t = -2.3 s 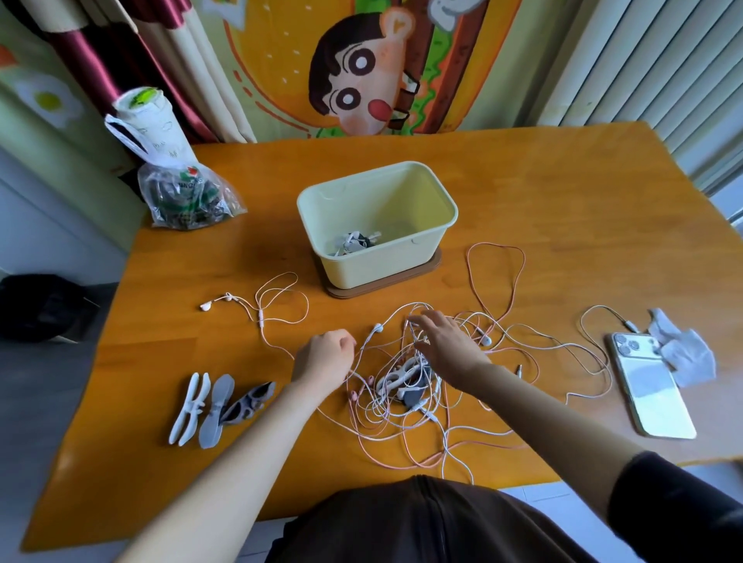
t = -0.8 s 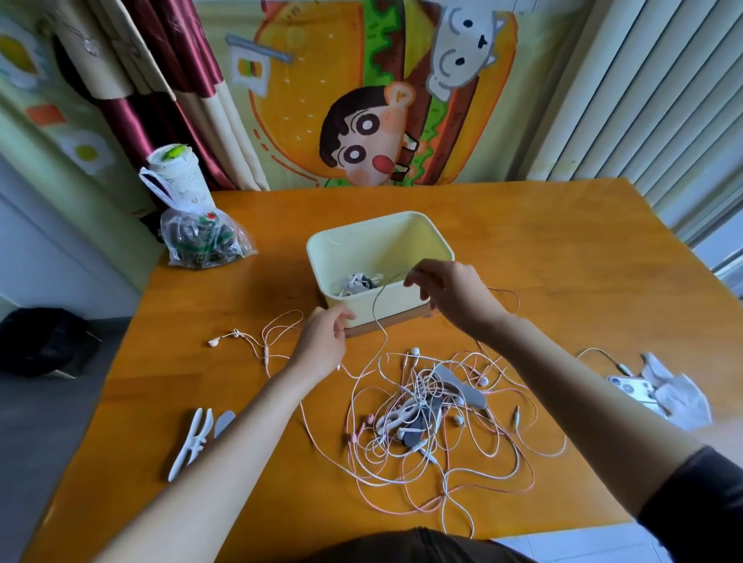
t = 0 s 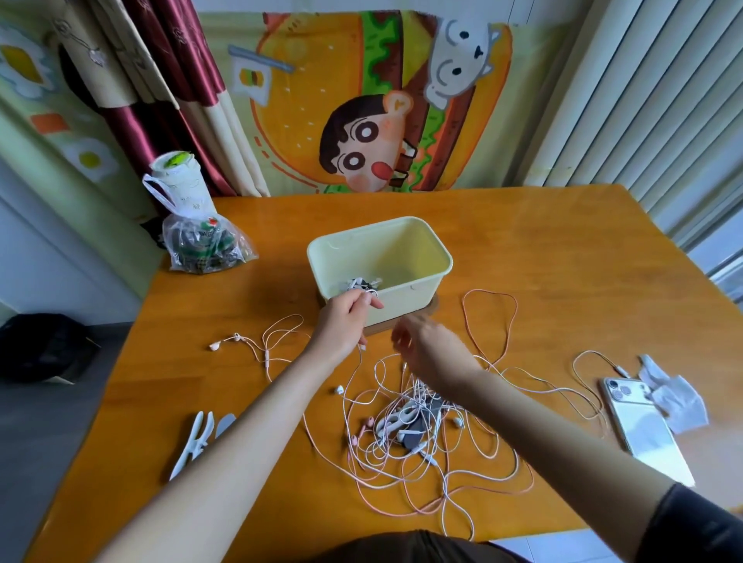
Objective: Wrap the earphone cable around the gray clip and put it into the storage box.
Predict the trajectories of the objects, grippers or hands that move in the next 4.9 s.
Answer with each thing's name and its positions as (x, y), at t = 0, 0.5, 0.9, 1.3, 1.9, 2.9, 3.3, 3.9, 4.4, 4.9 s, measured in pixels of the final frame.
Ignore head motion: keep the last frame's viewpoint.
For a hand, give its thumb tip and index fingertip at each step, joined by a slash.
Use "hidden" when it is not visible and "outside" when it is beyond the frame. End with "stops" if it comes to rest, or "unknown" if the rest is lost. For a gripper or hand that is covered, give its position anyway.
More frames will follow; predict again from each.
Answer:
white wired earphones: (362, 348) (346, 327) (403, 307) (400, 305) (410, 292) (415, 294) (416, 307) (410, 326) (413, 308) (448, 329)
left hand: (363, 290)/(382, 303) (317, 270)/(335, 273) (403, 320)/(418, 335) (375, 330)/(386, 349) (383, 301)/(388, 322) (434, 271)/(438, 292) (395, 312)/(400, 324) (409, 314)/(417, 324) (394, 318)/(401, 334) (370, 333)/(378, 345)
right hand: (397, 338)/(394, 333) (390, 381)/(387, 390) (409, 284)/(402, 295) (464, 260)/(470, 288) (455, 267)/(444, 278) (440, 267)/(420, 256) (440, 290)/(434, 294) (448, 307)/(434, 283) (439, 293)/(432, 305) (462, 298)/(457, 305)

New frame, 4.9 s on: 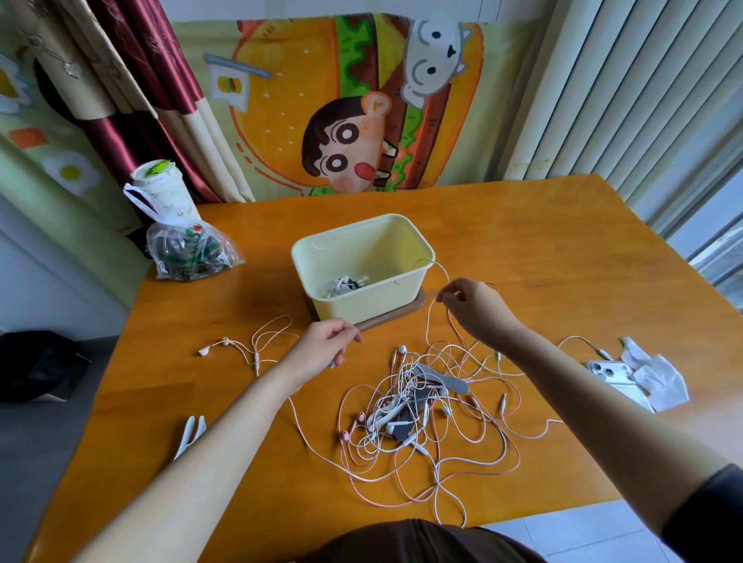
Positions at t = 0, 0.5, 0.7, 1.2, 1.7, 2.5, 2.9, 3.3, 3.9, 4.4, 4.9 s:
white wired earphones: (430, 319) (378, 379) (372, 402) (366, 418) (346, 364) (348, 364) (348, 362) (349, 360) (351, 353) stops
dark gray cable clip: hidden (237, 446) (237, 446) (250, 440) (334, 406) (341, 376) (347, 372) (346, 367) (347, 362) (349, 362) (347, 368)
left hand: (354, 328)/(363, 339) (368, 373)/(378, 377) (358, 389)/(362, 379) (248, 447)/(245, 425) (348, 388)/(350, 400) (351, 364)/(360, 361) (353, 364)/(364, 362) (341, 359)/(359, 351) (338, 355)/(365, 360) (345, 358)/(364, 357) (347, 352)/(370, 350)
right hand: (442, 289)/(438, 296) (376, 389)/(374, 375) (368, 391)/(368, 393) (364, 396)/(368, 402) (339, 348)/(338, 353) (360, 369)/(362, 369) (356, 371)/(359, 371) (357, 367)/(360, 364) (359, 362)/(363, 362) (363, 347)/(368, 347) (364, 349)/(366, 352)

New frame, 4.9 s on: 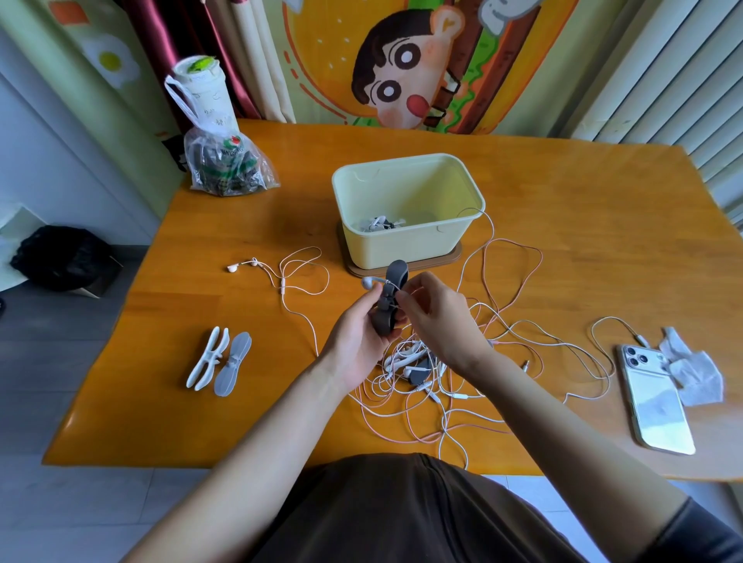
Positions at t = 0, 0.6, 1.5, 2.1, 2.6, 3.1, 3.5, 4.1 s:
white wired earphones: (384, 286) (388, 291) (397, 294) (395, 306) (400, 314) (406, 308) (414, 302) (405, 303)
dark gray cable clip: (389, 298) (384, 289) (393, 302) (389, 308) (389, 306) (398, 323) (403, 316) (395, 285)
left hand: (381, 288)/(405, 290) (373, 278)/(396, 276) (389, 299)/(399, 306) (386, 305)/(390, 298) (387, 306)/(395, 303) (396, 321)/(402, 310) (400, 314)/(409, 302) (393, 287)/(398, 270)
right hand: (400, 287)/(402, 291) (398, 290)/(397, 298) (410, 287)/(409, 293) (407, 301)/(405, 304) (405, 314)/(398, 311) (412, 296)/(412, 293) (423, 283)/(423, 284) (412, 305)/(407, 318)

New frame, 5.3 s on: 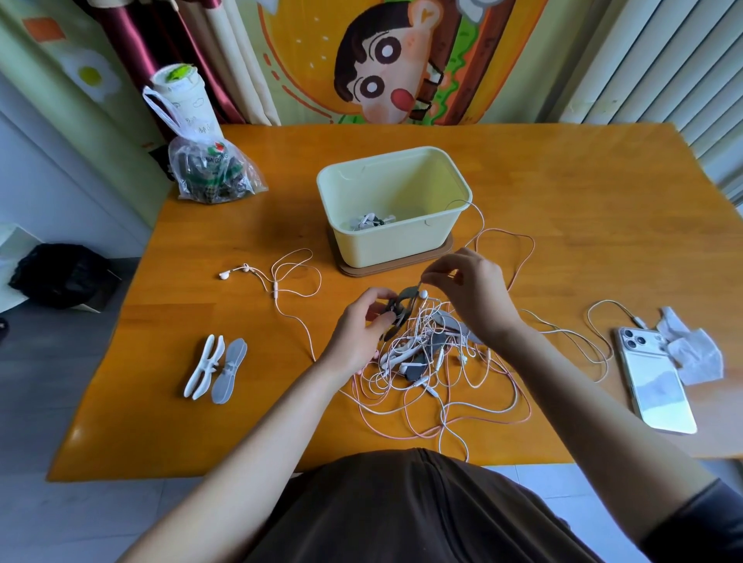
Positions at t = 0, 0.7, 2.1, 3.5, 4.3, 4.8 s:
white wired earphones: (409, 302) (399, 296) (405, 302) (409, 281) (377, 261) (388, 281)
dark gray cable clip: (399, 312) (387, 279) (397, 297) (399, 273) (369, 249) (372, 270)
left hand: (392, 309)/(400, 294) (385, 283)/(387, 265) (384, 297)/(392, 283) (395, 277)/(404, 256) (365, 253)/(362, 242) (359, 273)/(361, 259)
right hand: (425, 274)/(424, 273) (410, 304)/(402, 311) (415, 302)/(410, 313) (423, 278)/(411, 300) (401, 275)/(393, 293) (422, 267)/(423, 273)

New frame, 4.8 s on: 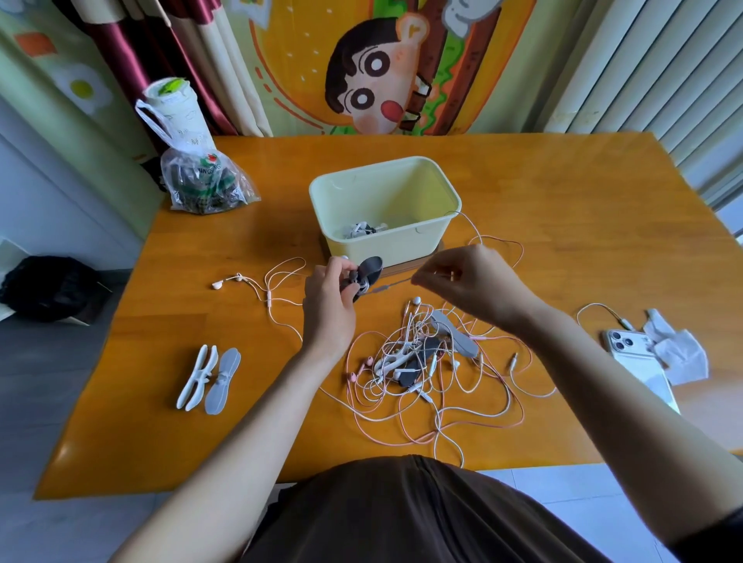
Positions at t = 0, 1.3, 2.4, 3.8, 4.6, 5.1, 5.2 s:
white wired earphones: (381, 288) (423, 296) (389, 284) (395, 288) (386, 283) (392, 288) (395, 288)
dark gray cable clip: (365, 277) (414, 322) (381, 271) (390, 283) (375, 278) (385, 282) (389, 286)
left hand: (352, 280)/(353, 266) (409, 318)/(419, 308) (377, 276)/(377, 269) (387, 287)/(392, 268) (370, 282)/(379, 269) (381, 283)/(386, 274) (385, 287)/(388, 277)
right hand: (413, 274)/(415, 279) (443, 255)/(442, 256) (407, 308)/(396, 310) (418, 298)/(409, 318) (417, 315)/(416, 345) (413, 324)/(424, 351) (408, 322)/(413, 350)

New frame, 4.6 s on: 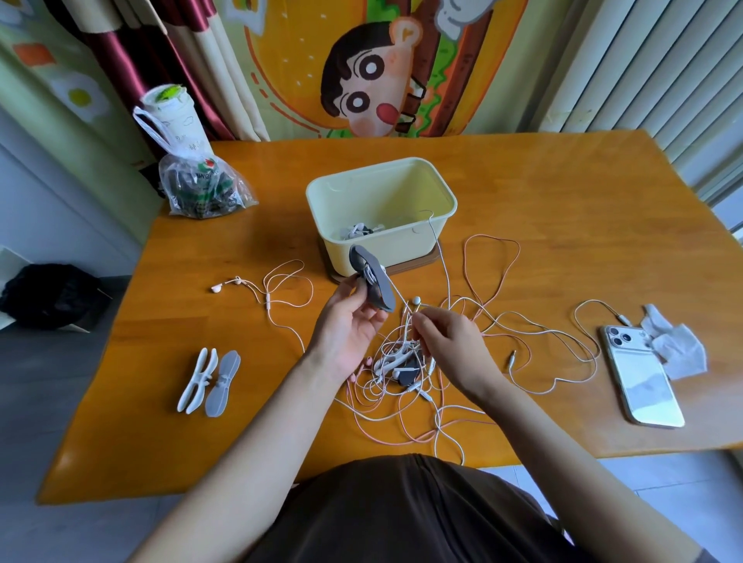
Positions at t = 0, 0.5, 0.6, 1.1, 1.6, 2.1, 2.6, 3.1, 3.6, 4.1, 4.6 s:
white wired earphones: (383, 282) (389, 287) (392, 287) (380, 314) (420, 317) (421, 313) (381, 283) (376, 307) (418, 311) (396, 282) (383, 302)
dark gray cable clip: (371, 277) (382, 281) (386, 285) (375, 308) (413, 328) (415, 325) (377, 281) (371, 306) (409, 324) (391, 277) (381, 298)
left hand: (367, 282)/(375, 269) (378, 283)/(383, 273) (382, 286)/(385, 276) (364, 305)/(368, 297) (404, 331)/(411, 323) (408, 325)/(414, 317) (374, 286)/(374, 274) (363, 302)/(365, 293) (400, 325)/(404, 313) (386, 283)/(386, 263) (371, 298)/(371, 287)
right hand: (414, 313)/(414, 343) (410, 322)/(422, 348) (405, 321)/(411, 348) (393, 316)/(390, 341) (439, 283)/(432, 300) (448, 282)/(438, 296) (404, 316)/(401, 342) (414, 287)/(409, 312) (450, 250)/(441, 269) (421, 302)/(414, 325) (399, 321)/(390, 336)

